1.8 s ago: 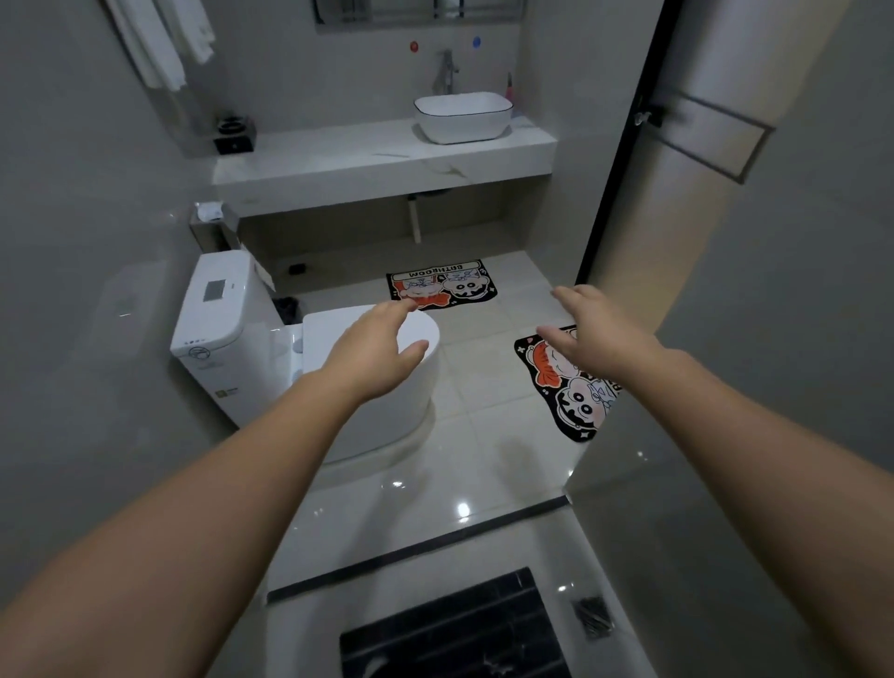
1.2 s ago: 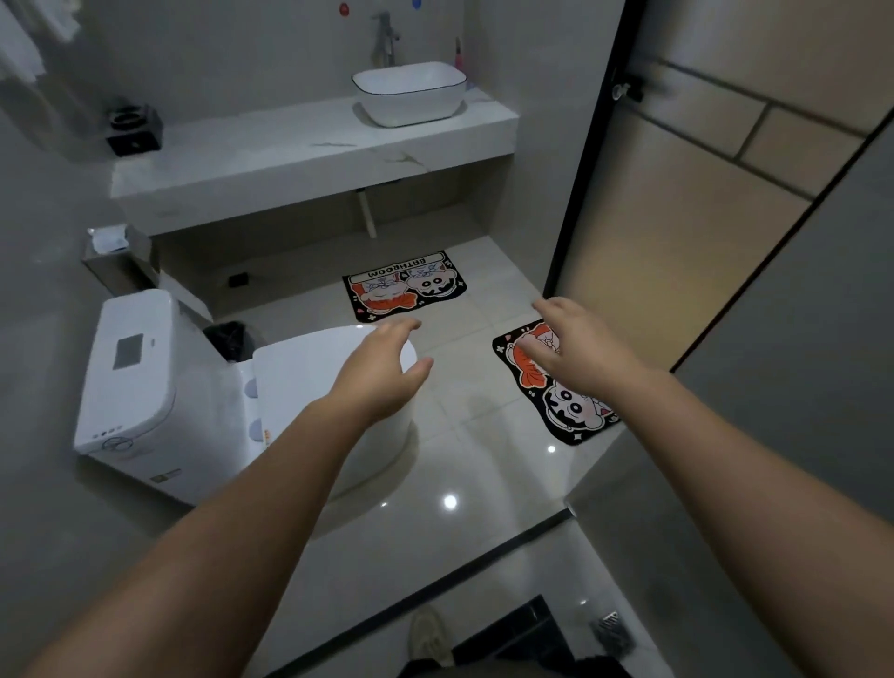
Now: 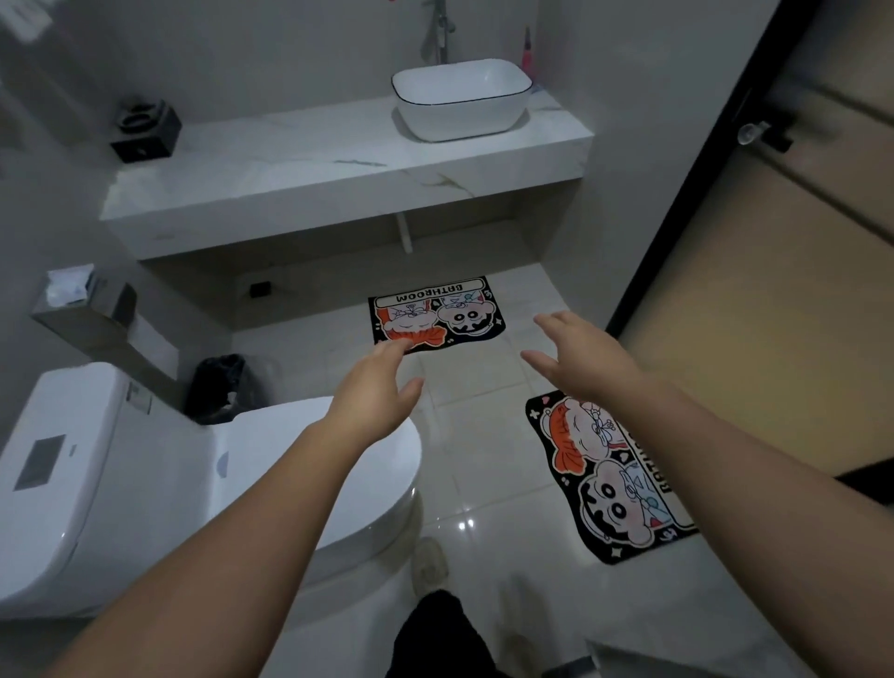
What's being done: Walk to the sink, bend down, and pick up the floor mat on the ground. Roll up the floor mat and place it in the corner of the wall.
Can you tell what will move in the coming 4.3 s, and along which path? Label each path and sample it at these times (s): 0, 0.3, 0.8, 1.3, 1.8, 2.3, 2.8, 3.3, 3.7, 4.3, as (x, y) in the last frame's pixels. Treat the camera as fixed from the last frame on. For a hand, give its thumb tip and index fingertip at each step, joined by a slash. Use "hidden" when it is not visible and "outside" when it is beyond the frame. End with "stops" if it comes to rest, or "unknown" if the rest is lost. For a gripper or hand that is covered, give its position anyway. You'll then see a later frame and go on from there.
left hand: (420, 370)/(412, 330) (404, 300)/(399, 271) (414, 240)/(409, 219) (441, 200)/(433, 187) (418, 187)/(415, 176) (420, 199)/(423, 193) (437, 271)/(438, 263) (434, 283)/(434, 276) (439, 295)/(440, 285) (441, 294)/(444, 283)
right hand: (523, 346)/(536, 309) (495, 276)/(509, 253) (496, 216)/(507, 200) (511, 172)/(518, 165) (481, 164)/(489, 161) (469, 192)/(473, 190) (470, 265)/(471, 261) (465, 286)/(463, 281) (485, 303)/(485, 305) (486, 301)/(491, 297)

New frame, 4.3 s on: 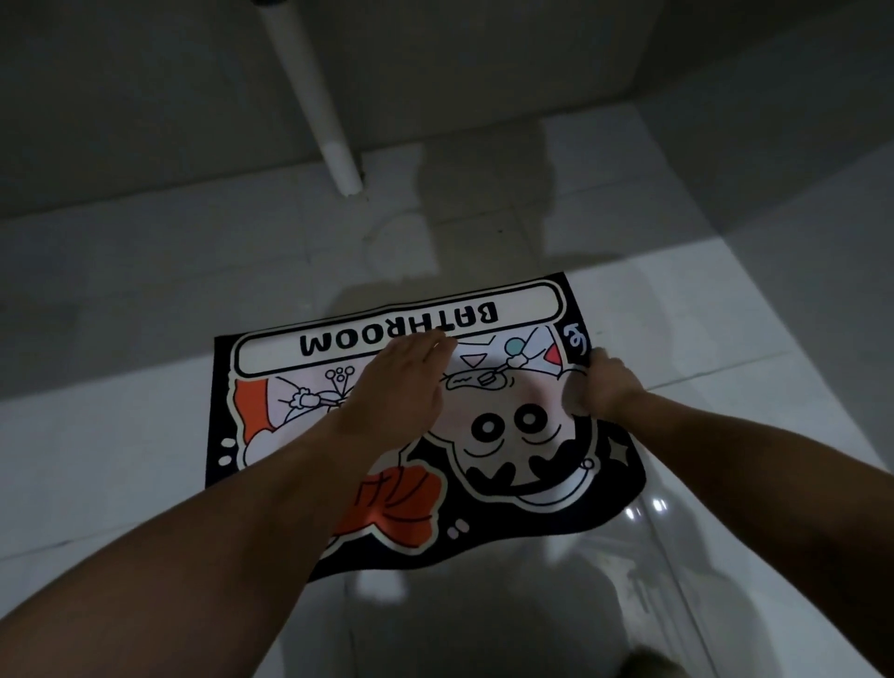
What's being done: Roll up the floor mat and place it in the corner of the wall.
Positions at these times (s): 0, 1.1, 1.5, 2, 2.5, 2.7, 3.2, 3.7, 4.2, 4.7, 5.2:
black cartoon bathroom mat: (418, 415) (478, 397) (455, 381) (447, 383) (444, 381) (446, 377) (446, 379) (446, 376) (456, 363) (439, 354) (435, 343)
left hand: (430, 384)/(444, 337) (436, 276)/(459, 267) (372, 294)/(398, 281) (373, 313)/(403, 296) (428, 311)/(400, 283) (393, 304)/(394, 281) (397, 281)/(407, 266) (411, 302)/(395, 299) (412, 331)/(414, 275) (398, 307)/(405, 275) (402, 310)/(408, 276)
right hand: (585, 388)/(598, 367) (495, 283)/(477, 230) (518, 286)/(458, 255) (476, 293)/(428, 266) (461, 320)/(415, 245) (486, 303)/(436, 249) (482, 284)/(464, 264) (445, 323)/(427, 270) (471, 272)/(459, 256) (457, 300)/(449, 286) (454, 346)/(447, 304)

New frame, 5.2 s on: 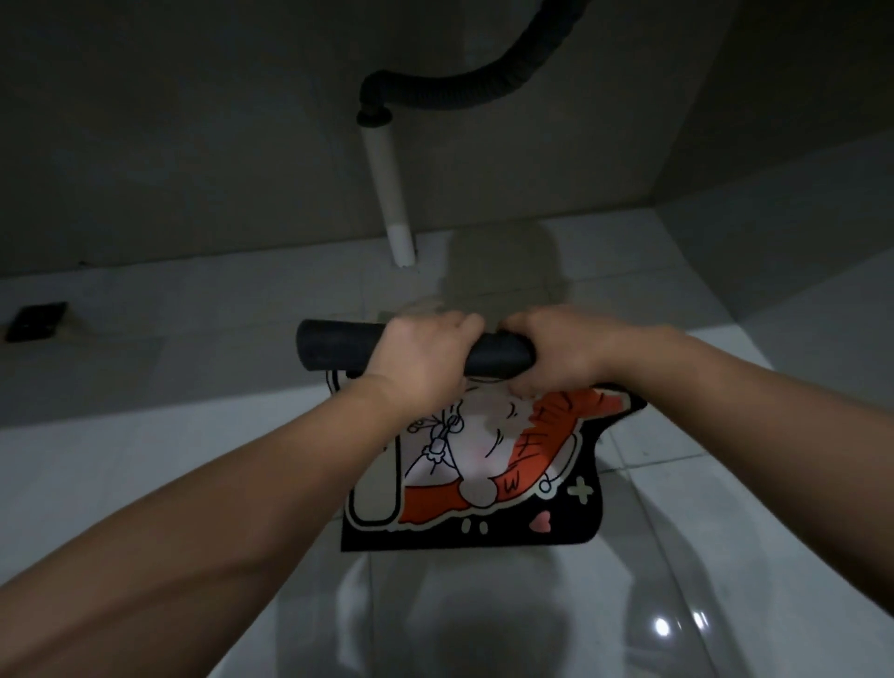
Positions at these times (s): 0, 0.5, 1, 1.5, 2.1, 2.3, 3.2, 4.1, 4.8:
black cartoon bathroom mat: (483, 391) (496, 383) (499, 377) (487, 369) (488, 358) (483, 362) (485, 359) (507, 361) (498, 364)
left hand: (465, 356)/(473, 329) (462, 364)/(464, 345) (468, 380)/(471, 339) (451, 363)/(461, 340) (463, 366)/(465, 342) (448, 359)/(455, 333) (463, 365)/(469, 326) (481, 402)/(478, 327) (472, 400)/(470, 351)
right hand: (508, 388)/(503, 354) (515, 367)/(512, 335) (525, 349)/(516, 329) (531, 397)/(508, 345) (529, 359)/(508, 330) (522, 387)/(500, 338) (526, 378)/(512, 350) (535, 368)/(523, 346) (525, 371)/(513, 349)

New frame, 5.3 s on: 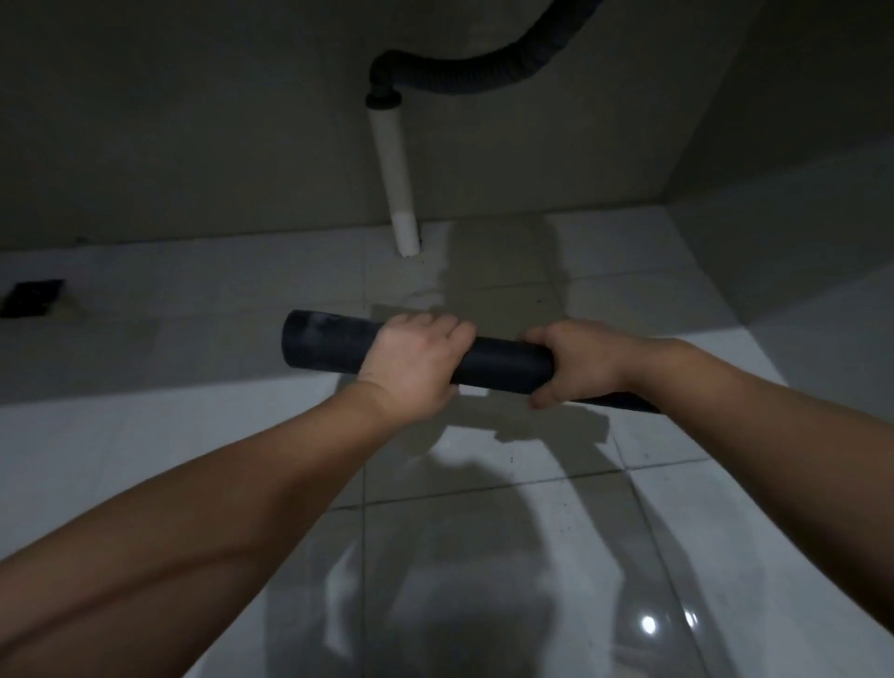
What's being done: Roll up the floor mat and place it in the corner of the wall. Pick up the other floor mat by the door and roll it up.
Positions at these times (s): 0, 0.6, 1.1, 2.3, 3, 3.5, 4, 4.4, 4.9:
black cartoon bathroom mat: (489, 365) (492, 372) (604, 381) (717, 317) (745, 314) (755, 320) (754, 320) (754, 320) hidden
left hand: (450, 378)/(459, 340) (471, 381)/(479, 358) (572, 375)/(586, 342) (711, 387)/(722, 365) (714, 389)/(731, 368) (733, 388)/(748, 374) (829, 431)/(867, 428) outside outside
right hand: (528, 404)/(516, 362) (580, 416)/(558, 369) (726, 448)/(699, 401) (754, 373)/(767, 353) (750, 387)/(762, 350) (782, 395)/(781, 369) outside outside unknown

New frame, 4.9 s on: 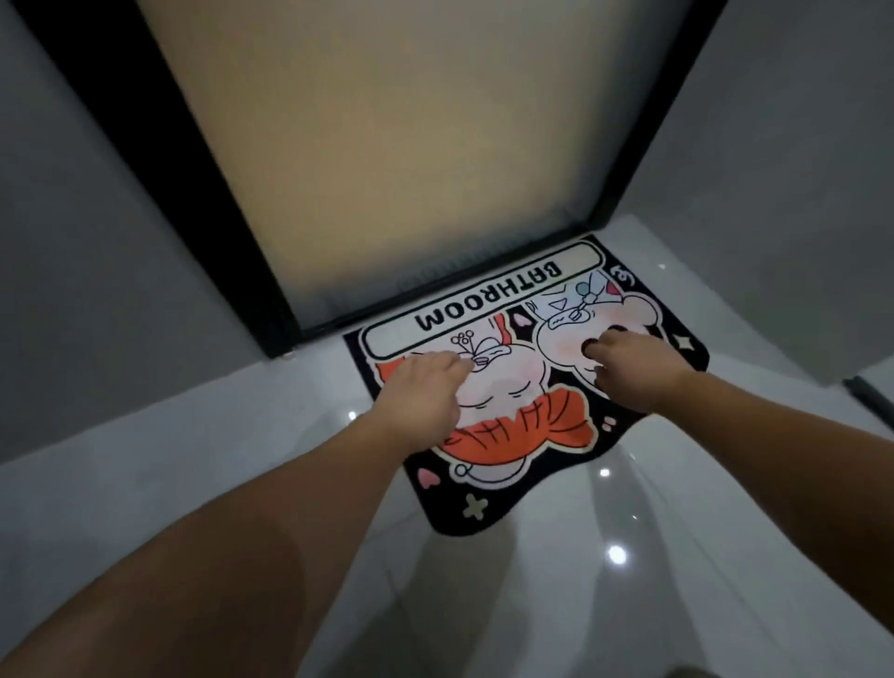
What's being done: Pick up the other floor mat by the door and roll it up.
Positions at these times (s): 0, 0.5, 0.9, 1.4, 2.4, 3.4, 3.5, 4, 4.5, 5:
black cartoon bathroom mat: (520, 366) (520, 366) (521, 368) (519, 367) (636, 331) (604, 335) (605, 330) (606, 300) (554, 290) (560, 298)
left hand: (451, 392)/(472, 354) (575, 337)/(593, 307) (576, 337)/(601, 310) (564, 329)/(590, 303) (581, 246)/(607, 227) (561, 217)/(563, 188) (597, 229)/(572, 213) (578, 151)/(607, 129) (562, 150)/(574, 138) (567, 194)/(569, 181)
right hand: (596, 363)/(591, 352) (697, 378)/(694, 369) (681, 376)/(678, 374) (683, 352)/(694, 345) (742, 221)/(706, 189) (603, 206)/(590, 200) (574, 218)/(577, 189) (643, 148)/(622, 129) (644, 167)/(595, 112) (603, 209)/(593, 196)

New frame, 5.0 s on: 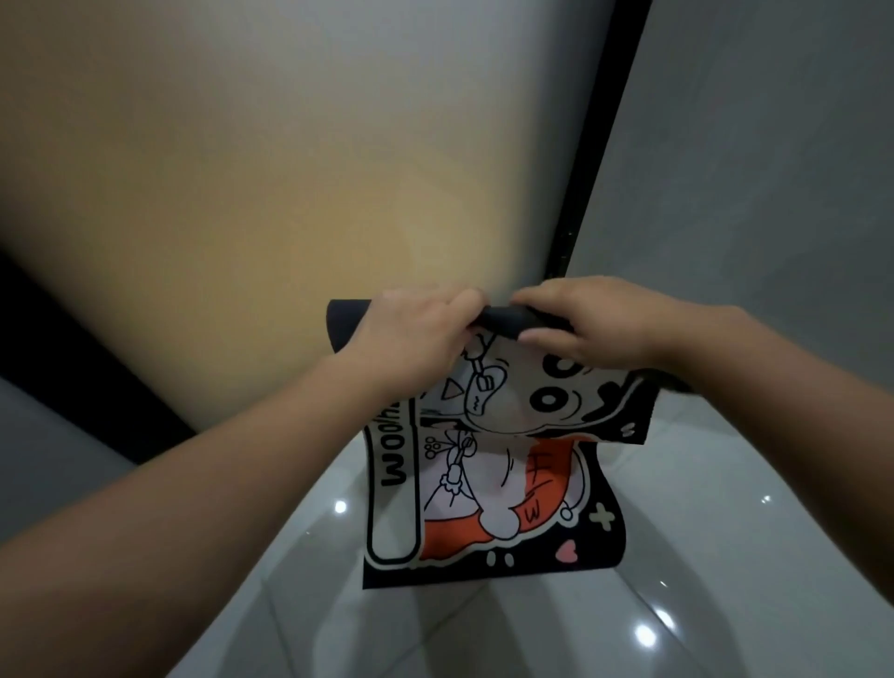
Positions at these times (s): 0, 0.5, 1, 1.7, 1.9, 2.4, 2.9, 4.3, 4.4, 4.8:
black cartoon bathroom mat: (496, 419) (489, 431) (490, 429) (492, 430) (490, 429) (493, 433) (512, 429) (505, 398) (502, 396) (509, 400)
left hand: (477, 320)/(479, 304) (453, 345)/(486, 324) (484, 347)/(468, 331) (484, 355)/(472, 329) (486, 365)/(483, 335) (463, 351)/(475, 343) (466, 391)/(476, 367) (477, 400)/(486, 350) (472, 390)/(481, 358) (468, 395)/(477, 344)
right hand: (516, 334)/(508, 315) (550, 340)/(507, 321) (519, 362)/(502, 323) (545, 379)/(534, 344) (534, 388)/(522, 363) (537, 411)/(533, 383) (534, 376)/(524, 355) (530, 367)/(526, 349) (526, 370)/(522, 349) (528, 385)/(519, 366)

